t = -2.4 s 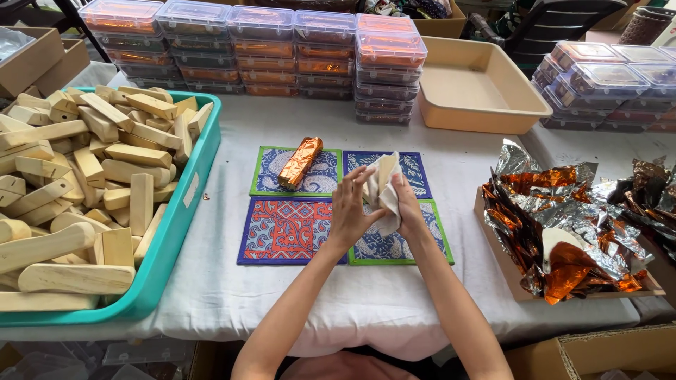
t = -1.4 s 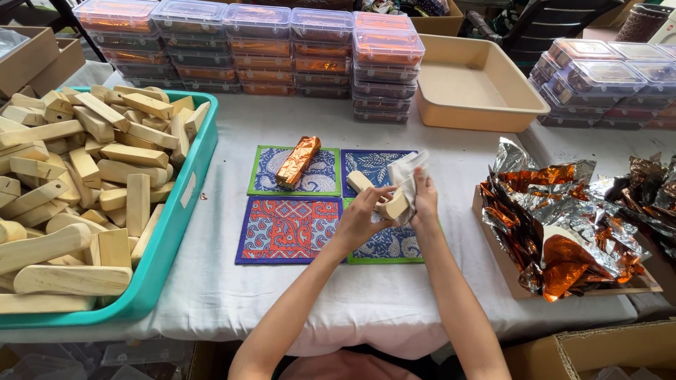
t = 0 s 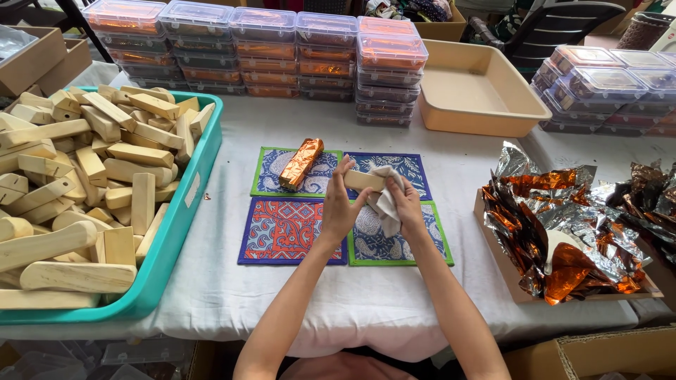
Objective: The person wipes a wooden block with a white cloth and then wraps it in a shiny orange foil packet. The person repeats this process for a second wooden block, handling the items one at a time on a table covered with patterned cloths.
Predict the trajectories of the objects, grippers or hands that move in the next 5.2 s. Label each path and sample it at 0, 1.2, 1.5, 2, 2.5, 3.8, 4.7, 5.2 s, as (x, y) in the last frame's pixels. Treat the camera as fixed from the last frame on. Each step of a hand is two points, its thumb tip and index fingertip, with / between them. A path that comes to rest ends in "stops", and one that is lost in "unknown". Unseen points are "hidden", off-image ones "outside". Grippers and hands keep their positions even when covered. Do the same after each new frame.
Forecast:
white cloth: (388, 201) (393, 201) (414, 178) (384, 200) (391, 184) (399, 196) (388, 198) (390, 169)
pale wooden block: (364, 182) (372, 177) (401, 206) (378, 171) (368, 187) (380, 178) (371, 180) (352, 202)
left hand: (372, 191)/(346, 156) (376, 193)/(356, 159) (387, 208)/(386, 188) (386, 208)/(363, 166) (375, 191)/(359, 186) (369, 184)/(360, 162) (379, 201)/(365, 163) (354, 175)/(346, 176)
right hand: (390, 179)/(384, 175) (395, 176)/(386, 174) (425, 169)/(418, 170) (391, 178)/(384, 172) (401, 174)/(392, 172) (408, 172)/(399, 171) (387, 179)/(377, 178) (392, 179)/(388, 176)

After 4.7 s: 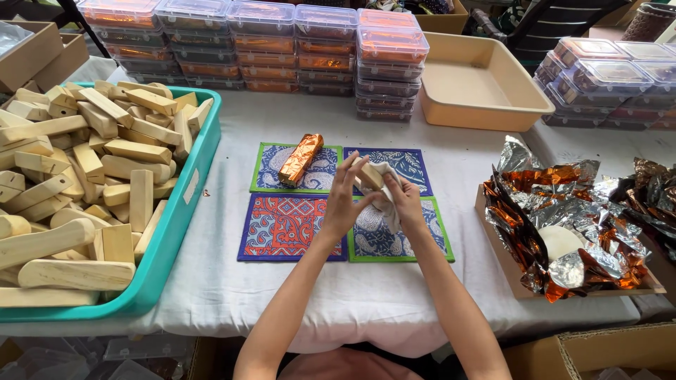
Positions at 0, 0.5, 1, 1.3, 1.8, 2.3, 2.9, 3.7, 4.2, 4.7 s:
white cloth: (389, 194) (390, 165) (384, 186) (404, 173) (388, 168) (380, 197) (427, 178) (432, 193) stops
pale wooden block: (371, 176) (352, 199) (361, 207) (362, 212) (362, 212) (362, 212) (362, 212) (362, 212) (363, 214) (367, 209)
pale wooden block: (373, 196) (373, 196) (372, 184) (391, 190) (401, 204) (361, 191) (380, 187) (398, 181) (377, 187) (384, 188)
left hand: (380, 197)/(365, 159) (354, 171)/(347, 172) (359, 188)/(347, 168) (378, 196)/(380, 184) (401, 232)/(397, 187) (383, 205)/(356, 160) (377, 197)/(369, 183) (378, 194)/(370, 185) (366, 206)/(366, 198) (364, 218)/(372, 200)
right hand: (388, 176)/(378, 175) (393, 175)/(389, 172) (384, 185)/(385, 181) (411, 167)/(407, 174) (406, 170)/(397, 167) (383, 179)/(373, 180) (444, 171)/(444, 160) (402, 171)/(408, 162) (381, 191)/(384, 181) (380, 196)/(386, 176)

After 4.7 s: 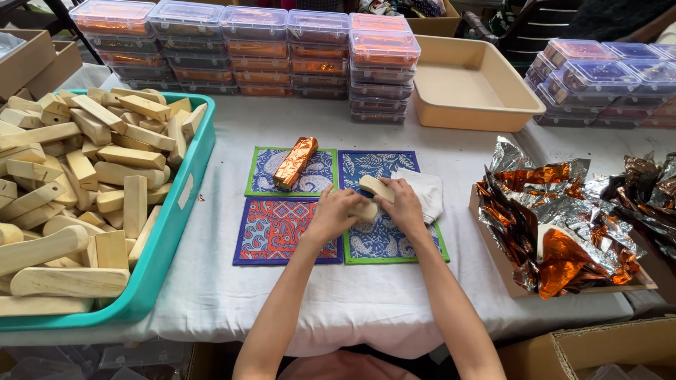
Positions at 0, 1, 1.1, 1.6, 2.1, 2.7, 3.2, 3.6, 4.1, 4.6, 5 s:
white cloth: (425, 193) (425, 193) (425, 193) (425, 193) (425, 193) (421, 185) (449, 163) (453, 180) stops
pale wooden block: (361, 210) (336, 187) (335, 186) (351, 187) (350, 190) (333, 181) (333, 182) (351, 190) (358, 191) (323, 159) (350, 174)
pale wooden block: (377, 189) (394, 176) (394, 177) (367, 185) (363, 191) (345, 181) (345, 181) (363, 191) (380, 186) (351, 208) (355, 207)
left hand: (359, 218)/(367, 201) (335, 174)/(332, 169) (339, 173)/(330, 169) (351, 178)/(347, 167) (361, 186)/(341, 166) (344, 173)/(318, 163) (345, 175)/(319, 161) (362, 189)/(339, 166) (372, 209)/(363, 178) (335, 173)/(319, 153) (357, 190)/(336, 155)
right hand: (375, 197)/(381, 177) (405, 172)/(392, 164) (404, 172)/(392, 164) (371, 186)/(367, 171) (363, 193)/(362, 175) (391, 197)/(399, 177) (429, 183)/(433, 165) (375, 185)/(383, 157) (370, 195)/(371, 173) (365, 206)/(367, 192) (365, 198)/(373, 166)

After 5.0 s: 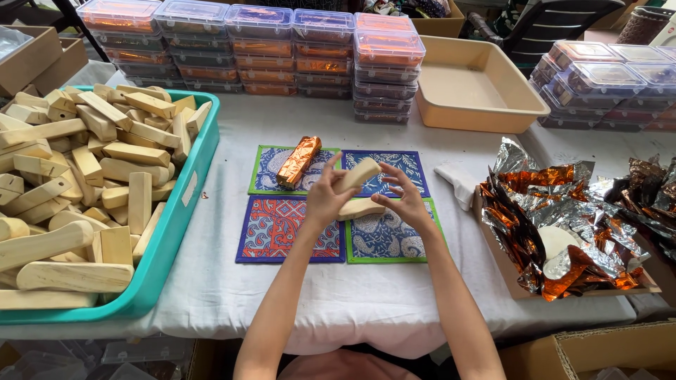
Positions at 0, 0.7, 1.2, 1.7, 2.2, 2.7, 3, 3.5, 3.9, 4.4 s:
pale wooden block: (357, 175) (363, 197) stops
left hand: (362, 191)/(341, 155) (350, 217)/(353, 186) (351, 214)/(355, 187) (350, 218)/(352, 185) (350, 213)/(352, 186) (348, 210)/(353, 184) (350, 212)/(354, 185) (349, 212)/(354, 184) (350, 216)/(350, 175) (351, 216)/(351, 188)
right hand: (370, 199)/(378, 166) (371, 208)/(368, 188) (376, 211)/(372, 187) (377, 213)/(373, 185) (377, 211)/(373, 185) (377, 207)/(374, 183) (378, 209)/(374, 186) stops

